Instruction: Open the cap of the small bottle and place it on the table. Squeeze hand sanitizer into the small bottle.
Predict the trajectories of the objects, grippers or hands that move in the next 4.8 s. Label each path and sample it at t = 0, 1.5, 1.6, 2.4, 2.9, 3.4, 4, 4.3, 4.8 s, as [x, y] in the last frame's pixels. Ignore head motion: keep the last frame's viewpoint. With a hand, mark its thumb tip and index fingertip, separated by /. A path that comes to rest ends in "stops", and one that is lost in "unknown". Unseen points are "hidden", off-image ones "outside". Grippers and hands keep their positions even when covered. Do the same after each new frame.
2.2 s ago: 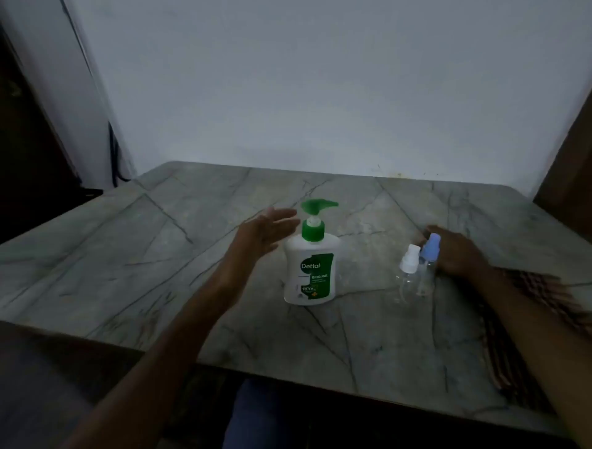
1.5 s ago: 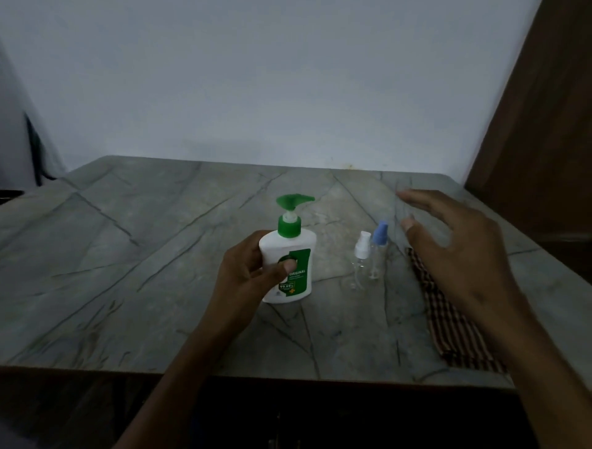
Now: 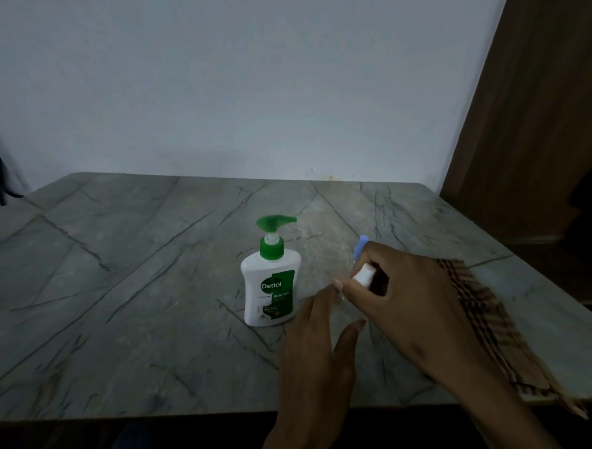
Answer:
small clear plastic bottle: [346, 310] [352, 318] [351, 316] [348, 313] [352, 311] [339, 303] [335, 261] [322, 246] [316, 247]
white spray cap with tube: [364, 276] [374, 281] [376, 279] [426, 282] stops
left hand: [359, 322]/[342, 283] [358, 329]/[353, 287] [356, 328]/[350, 288] [353, 326]/[344, 290] [355, 326]/[348, 289] [346, 316]/[344, 289] [252, 184]/[261, 179] [293, 168]/[289, 189] [282, 209]/[280, 214]
right hand: [343, 272]/[366, 288] [347, 290]/[364, 295] [360, 289]/[363, 291] [418, 278]/[415, 274] [435, 266]/[425, 254] [338, 316]/[333, 292] [319, 272]/[332, 246] [303, 246]/[314, 229] [296, 250]/[310, 228]

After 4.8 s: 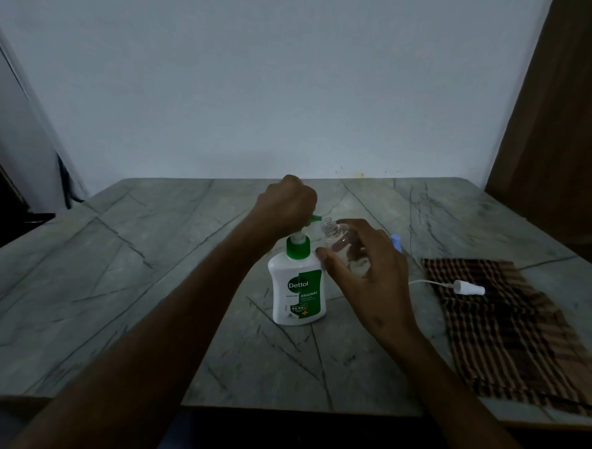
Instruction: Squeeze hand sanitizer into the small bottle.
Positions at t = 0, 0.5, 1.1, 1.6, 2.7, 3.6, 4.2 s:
left hand: [309, 209]/[307, 213] [301, 203]/[301, 200] [304, 205]/[303, 203] [304, 205]/[304, 206] [308, 212]/[304, 216] [309, 204]/[307, 211] [300, 188]/[298, 199]
right hand: [322, 250]/[337, 228] [322, 251]/[337, 229] [324, 249]/[332, 233] [330, 252]/[351, 224] [336, 257]/[351, 227] [339, 260]/[358, 233] [339, 260]/[358, 228]

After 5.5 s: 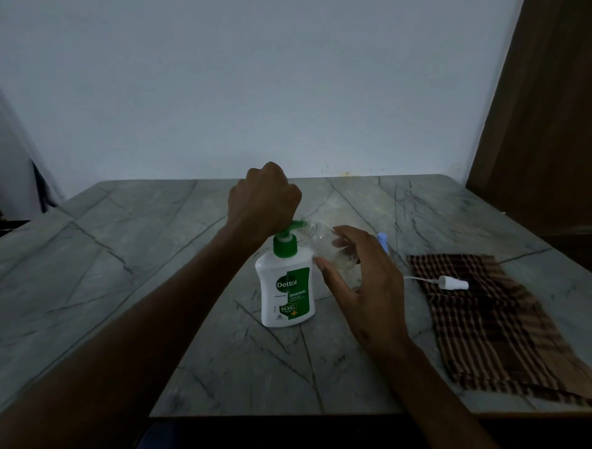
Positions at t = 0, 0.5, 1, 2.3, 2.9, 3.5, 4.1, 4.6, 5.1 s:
left hand: [293, 193]/[290, 202] [290, 190]/[288, 198] [289, 188]/[284, 195] [294, 182]/[288, 193] [295, 185]/[290, 192] [291, 182]/[286, 189] [289, 184]/[282, 194] stops

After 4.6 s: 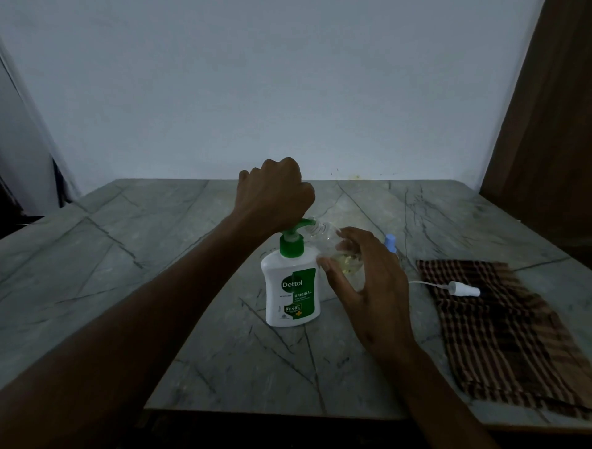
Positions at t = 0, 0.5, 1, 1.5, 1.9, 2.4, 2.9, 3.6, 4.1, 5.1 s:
small clear plastic bottle: [337, 246] [335, 245] [338, 246] [338, 247] [339, 246] [338, 246] [338, 243] [340, 243] [344, 236] [342, 237]
left hand: [301, 182]/[291, 194] [300, 185]/[295, 193] [295, 181]/[296, 187] [296, 178]/[295, 186] [294, 176]/[293, 185] [300, 177]/[298, 182] [303, 182]/[302, 188] [301, 184]/[297, 187] [299, 188]/[294, 187] [299, 185]/[292, 187]
right hand: [324, 258]/[338, 233] [324, 258]/[337, 233] [324, 260]/[338, 232] [324, 259]/[340, 233] [327, 259]/[340, 235] [326, 257]/[340, 236] [328, 256]/[343, 235] [331, 255]/[352, 232] [344, 250]/[359, 220] [340, 252]/[355, 222]

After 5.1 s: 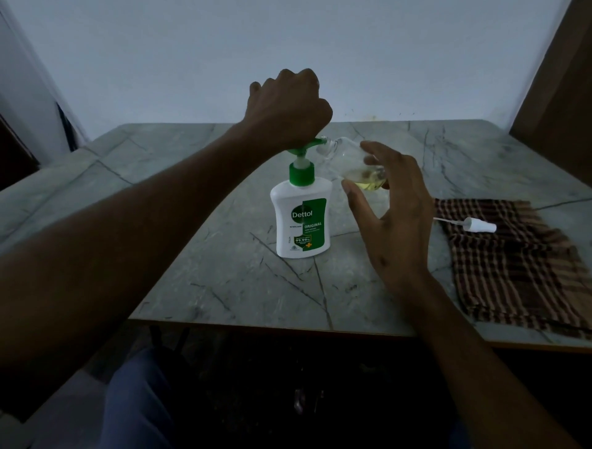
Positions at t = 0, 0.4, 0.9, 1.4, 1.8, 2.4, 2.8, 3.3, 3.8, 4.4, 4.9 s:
left hand: [309, 110]/[302, 113] [309, 107]/[301, 110] [313, 114]/[304, 122] [309, 111]/[301, 116] [307, 120]/[303, 123] [310, 117]/[303, 122] [312, 121]/[307, 129] [311, 119]/[306, 129] [307, 113]/[297, 119] [309, 116]/[299, 125] [310, 117]/[300, 127]
right hand: [352, 180]/[369, 147] [350, 182]/[368, 149] [346, 180]/[365, 148] [346, 184]/[363, 152] [343, 187]/[360, 158] stops

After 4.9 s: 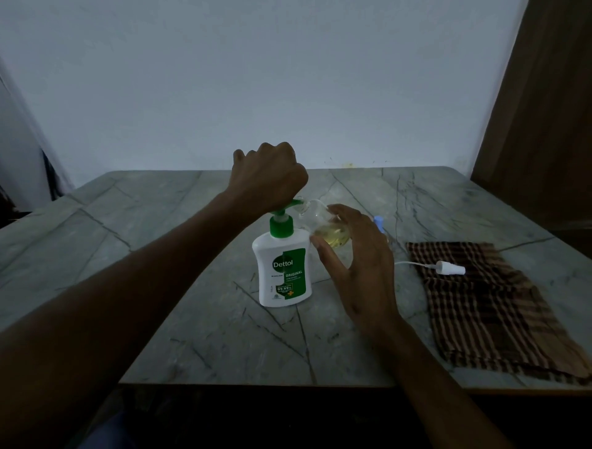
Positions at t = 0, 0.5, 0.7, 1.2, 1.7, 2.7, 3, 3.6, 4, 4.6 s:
left hand: [290, 175]/[281, 183] [288, 174]/[280, 178] [288, 174]/[282, 179] [289, 172]/[282, 180] [291, 171]/[282, 178] [290, 173]/[282, 178] [289, 167]/[280, 170] [292, 165]/[281, 170] [290, 168]/[283, 179] [290, 172]/[283, 183]

